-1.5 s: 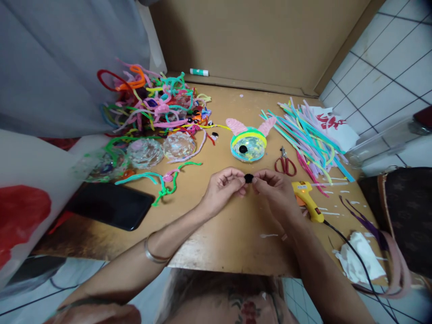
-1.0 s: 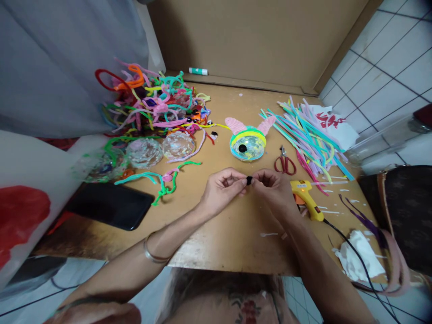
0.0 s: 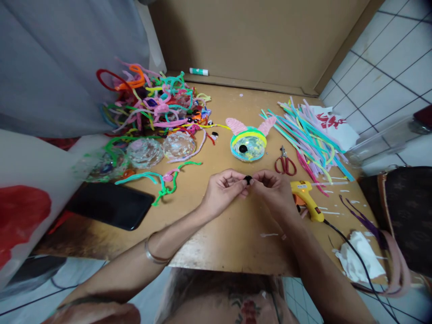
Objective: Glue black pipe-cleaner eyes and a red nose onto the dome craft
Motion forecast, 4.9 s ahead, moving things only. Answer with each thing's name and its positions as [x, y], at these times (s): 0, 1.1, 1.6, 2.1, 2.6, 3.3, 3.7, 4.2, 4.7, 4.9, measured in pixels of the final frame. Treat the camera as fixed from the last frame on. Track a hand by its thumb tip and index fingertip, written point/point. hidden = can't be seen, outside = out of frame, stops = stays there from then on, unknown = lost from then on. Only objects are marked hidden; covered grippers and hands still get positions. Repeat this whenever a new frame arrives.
left hand: [252, 182]/[247, 182] [246, 177]/[241, 181] [248, 179]/[243, 183] [248, 176]/[242, 180] [243, 187]/[240, 192] [248, 176]/[243, 178] [247, 176]/[244, 178] [248, 178]/[246, 178] [243, 178]/[246, 178] [242, 181]/[245, 182]
right hand: [249, 182]/[252, 185] [250, 181]/[245, 186] [251, 182]/[247, 191] [255, 176]/[254, 182] [248, 183]/[246, 189] [261, 172]/[265, 182] [256, 176]/[249, 177] [248, 177]/[246, 179] [252, 179]/[249, 182] [250, 182]/[248, 185]

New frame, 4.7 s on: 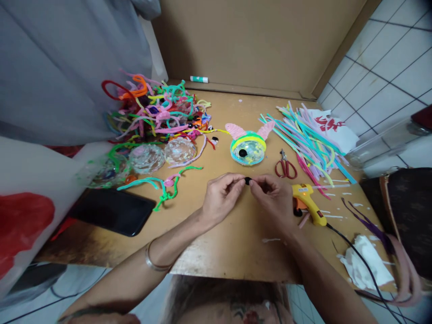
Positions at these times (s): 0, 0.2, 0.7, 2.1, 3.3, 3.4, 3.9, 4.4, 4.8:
left hand: [244, 182]/[247, 182] [242, 185]/[246, 186] [240, 175]/[238, 187] [244, 186]/[244, 193] [246, 184]/[243, 191] [247, 184]/[242, 191] [249, 180]/[243, 188] [245, 183]/[244, 190] [243, 187]/[246, 194]
right hand: [253, 183]/[250, 186] [251, 186]/[249, 189] [250, 185]/[251, 190] [252, 187]/[250, 193] [250, 185]/[248, 194] [249, 185]/[247, 195] [257, 179]/[252, 181] [252, 184]/[247, 190] [252, 189]/[251, 200]

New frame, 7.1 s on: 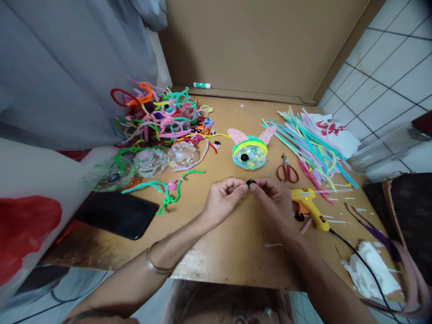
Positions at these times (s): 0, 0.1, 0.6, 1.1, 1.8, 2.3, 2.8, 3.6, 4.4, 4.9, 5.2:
left hand: [247, 186]/[246, 191] [247, 185]/[247, 189] [246, 190]/[247, 194] [247, 190]/[247, 193] [241, 179]/[241, 188] [249, 187]/[249, 186] [247, 185]/[243, 188] [246, 195]/[246, 199] [251, 190]/[249, 192] [247, 185]/[246, 185] [245, 183]/[248, 184]
right hand: [251, 185]/[250, 188] [253, 184]/[252, 189] [252, 184]/[253, 190] [251, 185]/[252, 191] [253, 185]/[254, 188] [252, 186]/[253, 195] [255, 185]/[250, 189] [253, 191]/[251, 200] [252, 185]/[252, 194] [253, 186]/[247, 185] [255, 184]/[252, 190]

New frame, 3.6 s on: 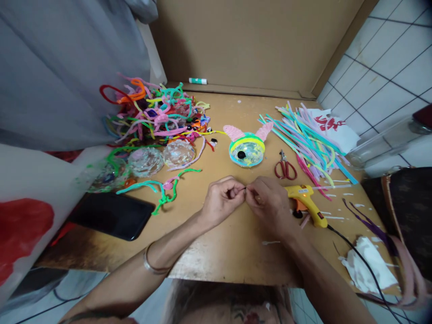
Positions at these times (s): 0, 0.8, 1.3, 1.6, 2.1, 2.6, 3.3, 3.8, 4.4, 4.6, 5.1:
left hand: [244, 193]/[243, 197] [248, 188]/[246, 190] [244, 183]/[243, 183] [243, 181]/[245, 182] [245, 183]/[242, 187] [244, 183]/[244, 182] [244, 189]/[245, 188] [248, 186]/[246, 185] [246, 186]/[243, 189] [246, 191]/[243, 192] [246, 190]/[243, 192]
right hand: [251, 189]/[249, 198] [249, 183]/[250, 192] [250, 184]/[245, 183] [252, 182]/[249, 188] [251, 184]/[249, 189] [251, 184]/[251, 191] [247, 186]/[249, 189] [247, 186]/[247, 189] [249, 185]/[245, 188] [250, 188]/[248, 193] [248, 187]/[248, 193]

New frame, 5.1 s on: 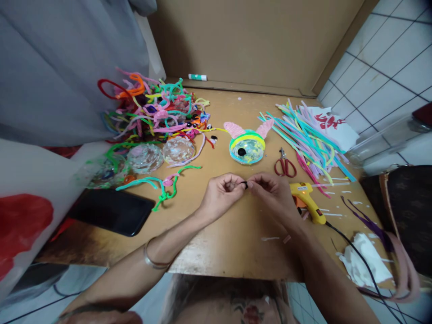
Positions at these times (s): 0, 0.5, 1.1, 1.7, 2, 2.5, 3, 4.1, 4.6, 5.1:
left hand: [247, 187]/[243, 189] [249, 185]/[244, 188] [248, 185]/[244, 189] [247, 183]/[243, 186] [245, 180]/[244, 182] [245, 179]/[245, 179] [242, 176]/[243, 184] [241, 176]/[243, 183] [246, 179]/[241, 186] [244, 180]/[241, 186]
right hand: [249, 184]/[248, 190] [251, 186]/[249, 190] [251, 183]/[249, 189] [257, 181]/[254, 187] [255, 177]/[255, 190] [250, 181]/[249, 180] [251, 189]/[244, 188] [248, 184]/[250, 187] stops

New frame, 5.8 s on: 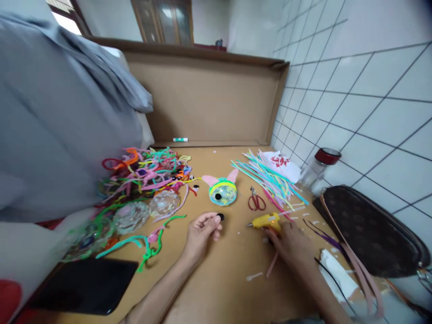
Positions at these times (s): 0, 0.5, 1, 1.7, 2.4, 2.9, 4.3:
black pipe-cleaner coil: [221, 217] [214, 206] [202, 212] [203, 218] stops
yellow hot glue gun: [270, 222] [282, 211] [246, 201] [243, 206] [245, 208] stops
left hand: [221, 218]/[219, 218] [216, 208]/[214, 211] [207, 213]/[204, 217] [209, 217]/[204, 223] stops
right hand: [269, 228]/[281, 229] [278, 220]/[286, 219] [240, 206]/[247, 202] [240, 210]/[245, 204] stops

